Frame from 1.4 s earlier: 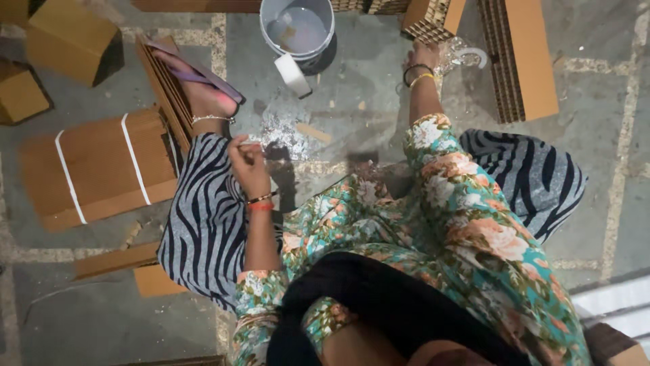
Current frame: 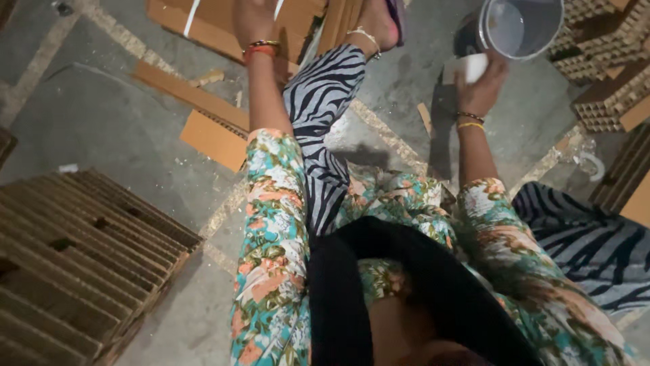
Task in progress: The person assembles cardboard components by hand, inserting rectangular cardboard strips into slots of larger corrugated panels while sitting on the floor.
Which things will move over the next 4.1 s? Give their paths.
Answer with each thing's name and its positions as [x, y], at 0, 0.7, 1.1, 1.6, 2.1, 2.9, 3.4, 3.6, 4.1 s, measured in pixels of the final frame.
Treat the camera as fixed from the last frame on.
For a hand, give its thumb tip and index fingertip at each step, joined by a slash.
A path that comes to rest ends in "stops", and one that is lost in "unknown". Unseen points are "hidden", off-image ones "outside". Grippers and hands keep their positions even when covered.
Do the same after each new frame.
white plastic glue applicator: [473, 67] [582, 31] [533, 15] [531, 13] [530, 11] [576, 65] [542, 73] [529, 77] [544, 68]
bunch of long cardboard strips: [335, 25] outside outside outside outside [442, 145] [429, 151] [435, 147] [444, 147]
left hand: [268, 0]/[265, 8] [322, 15]/[318, 12] [313, 14]/outside outside outside [411, 145]/[418, 134] [384, 143]/[392, 137] [400, 133]/[404, 132] [407, 129]/[408, 128]
right hand: [457, 75]/[490, 51] [561, 38]/[625, 29] [533, 16]/[553, 19] [584, 22]/[583, 34] [533, 14]/[565, 4] [581, 62]/[582, 71] unknown

